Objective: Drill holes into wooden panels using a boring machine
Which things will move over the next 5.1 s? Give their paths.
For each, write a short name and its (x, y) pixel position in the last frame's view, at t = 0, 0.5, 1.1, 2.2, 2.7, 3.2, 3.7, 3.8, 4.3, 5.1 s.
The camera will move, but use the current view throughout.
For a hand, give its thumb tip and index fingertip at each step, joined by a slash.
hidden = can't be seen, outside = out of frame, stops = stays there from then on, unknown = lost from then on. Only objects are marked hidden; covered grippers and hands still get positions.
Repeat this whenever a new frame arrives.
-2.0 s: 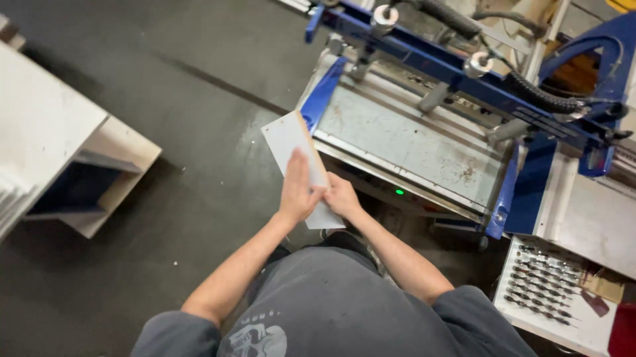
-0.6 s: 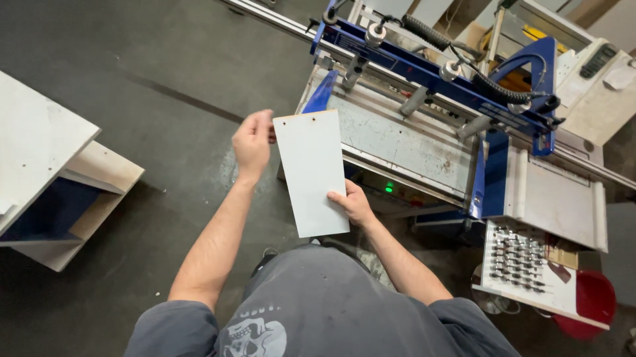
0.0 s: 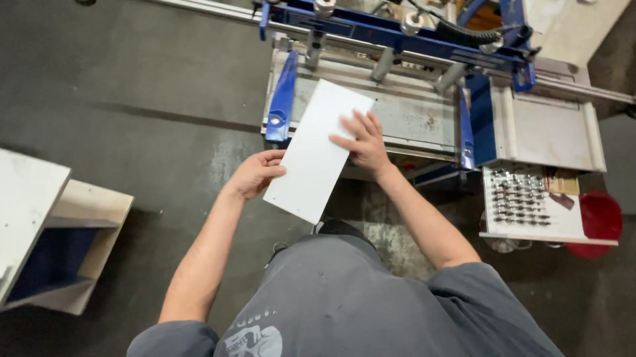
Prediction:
white rectangular wooden panel: (319, 151) (323, 125) (318, 108) (312, 83) (311, 71) stops
left hand: (286, 173)/(290, 154) (308, 140)/(303, 134) (302, 129)/(294, 129) (305, 125)/(294, 91) (309, 113)/(297, 76) stops
right hand: (339, 140)/(330, 138) (339, 132)/(342, 125) (330, 110)/(335, 108) (322, 108)/(328, 100) (321, 91)/(329, 83) (319, 91)/(328, 81) (318, 98)/(325, 84) stops

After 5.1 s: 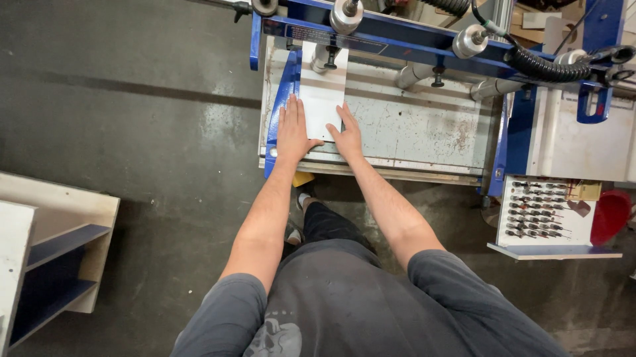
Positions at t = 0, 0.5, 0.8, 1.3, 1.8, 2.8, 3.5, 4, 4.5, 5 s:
white rectangular wooden panel: (322, 92) (321, 92) (322, 93) (323, 94) (330, 97) (316, 176) (187, 292) (27, 265) outside outside
left hand: (323, 146)/(301, 100) (322, 145)/(300, 100) (322, 146)/(300, 100) (328, 146)/(304, 100) (322, 126)/(303, 117) (335, 202)/(307, 201) (179, 313)/(188, 303) outside outside outside
right hand: (327, 126)/(337, 107) (327, 126)/(337, 107) (327, 125)/(338, 107) (323, 145)/(337, 111) (344, 147)/(352, 116) (349, 183)/(356, 177) (204, 315)/(205, 300) (36, 268)/(40, 251) outside outside

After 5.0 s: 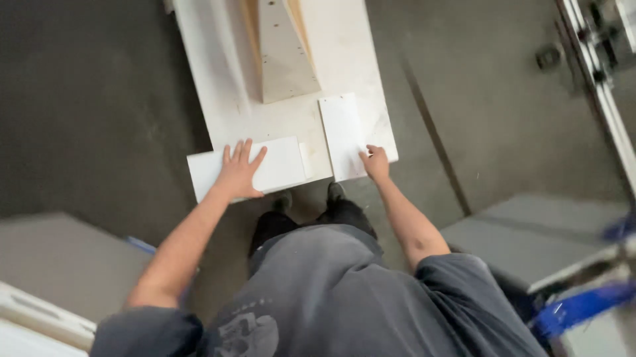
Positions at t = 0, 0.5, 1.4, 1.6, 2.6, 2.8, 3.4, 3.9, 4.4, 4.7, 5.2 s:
white rectangular wooden panel: (344, 137) (344, 156) stops
white rectangular wooden panel: (246, 169) (312, 157) outside outside (562, 348) (561, 333) (581, 319) (610, 315) stops
left hand: (261, 197)/(265, 149) (314, 187)/(322, 133) outside outside (544, 354)/(542, 328) (539, 347)/(529, 333) (560, 351)/(544, 330) (580, 350)/(611, 329) (584, 340)/(613, 313) (582, 339)/(610, 312) (581, 339)/(608, 311)
right hand: (361, 152)/(368, 146) (341, 228)/(348, 218) outside outside outside outside outside (615, 344)/(624, 342) (606, 338)/(626, 338) stops

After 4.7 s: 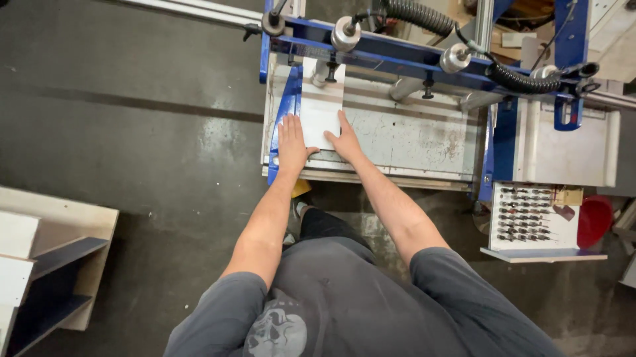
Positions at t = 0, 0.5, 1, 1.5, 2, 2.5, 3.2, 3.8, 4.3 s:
white rectangular wooden panel: (321, 105) (322, 105) (322, 105) (323, 106) (323, 106) (324, 105) (331, 108) (335, 150) (358, 192)
left hand: (319, 152)/(297, 116) (319, 152)/(297, 116) (320, 152)/(298, 116) (321, 152)/(298, 117) (321, 152)/(298, 116) (321, 152)/(299, 117) (319, 141)/(306, 120) (323, 150)/(309, 145) (335, 198)/(339, 185)
right hand: (324, 132)/(339, 111) (324, 137)/(338, 112) (326, 136)/(338, 112) (326, 135)/(339, 113) (326, 136)/(338, 113) (327, 140)/(339, 113) (341, 157)/(349, 118) (350, 149)/(358, 140) (416, 198)/(397, 188)

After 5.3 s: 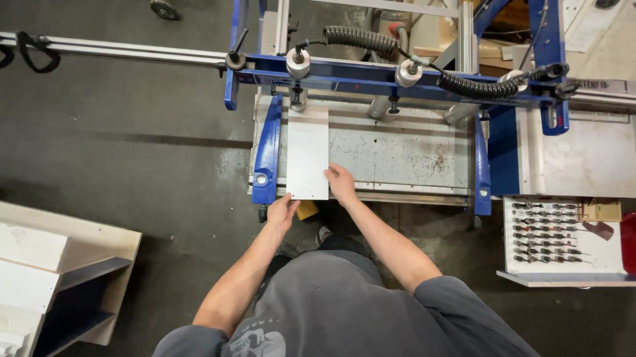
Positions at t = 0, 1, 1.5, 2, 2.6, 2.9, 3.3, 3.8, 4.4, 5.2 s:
white rectangular wooden panel: (308, 154) (293, 126) (292, 124) (290, 125) (291, 124) (291, 124) (292, 125) (291, 124) (294, 125) (316, 130)
left hand: (289, 192)/(289, 195) (296, 175)/(273, 136) (297, 169)/(270, 135) (298, 168)/(272, 135) (299, 169)/(273, 136) (299, 169)/(273, 136) (298, 169)/(273, 136) (299, 169)/(273, 136) (299, 170)/(274, 137) (307, 158)/(290, 147)
right hand: (323, 169)/(327, 164) (307, 156)/(314, 135) (308, 155)/(316, 136) (305, 155)/(316, 135) (301, 157)/(314, 136) (302, 158)/(314, 136) (303, 157)/(314, 136) (302, 157)/(314, 137) (305, 157)/(315, 137) (325, 173)/(334, 140)

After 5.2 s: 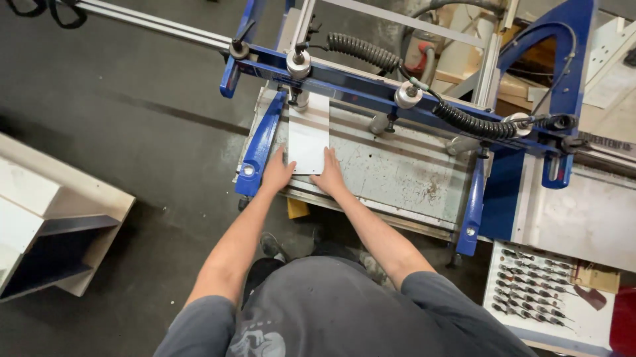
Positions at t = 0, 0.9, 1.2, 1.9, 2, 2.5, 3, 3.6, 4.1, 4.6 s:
white rectangular wooden panel: (308, 134) (243, 190) (117, 252) outside outside outside outside outside outside hidden
white rectangular wooden panel: hidden hidden outside outside outside outside outside outside (170, 300) (184, 230)
left hand: (297, 160)/(284, 146) (247, 205)/(244, 211) (169, 240)/(130, 226) (20, 331)/(20, 331) outside outside outside outside (159, 288)/(176, 270) (202, 241)/(225, 266)
right hand: (310, 178)/(326, 148) (270, 199)/(274, 185) (175, 232)/(174, 221) (25, 212)/(24, 195) (13, 206)/(14, 189) (6, 204)/(10, 189) (10, 237)/(25, 222) outside/(22, 294) (158, 354)/(176, 327) (233, 267)/(225, 265)

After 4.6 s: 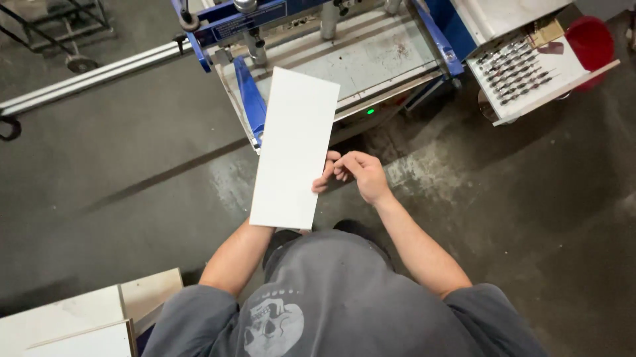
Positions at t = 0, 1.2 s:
white rectangular wooden panel: (294, 149) (309, 79)
left hand: (309, 154)/(342, 152) (315, 103)/(340, 90)
right hand: (345, 156)/(337, 163) (369, 52)/(362, 60)

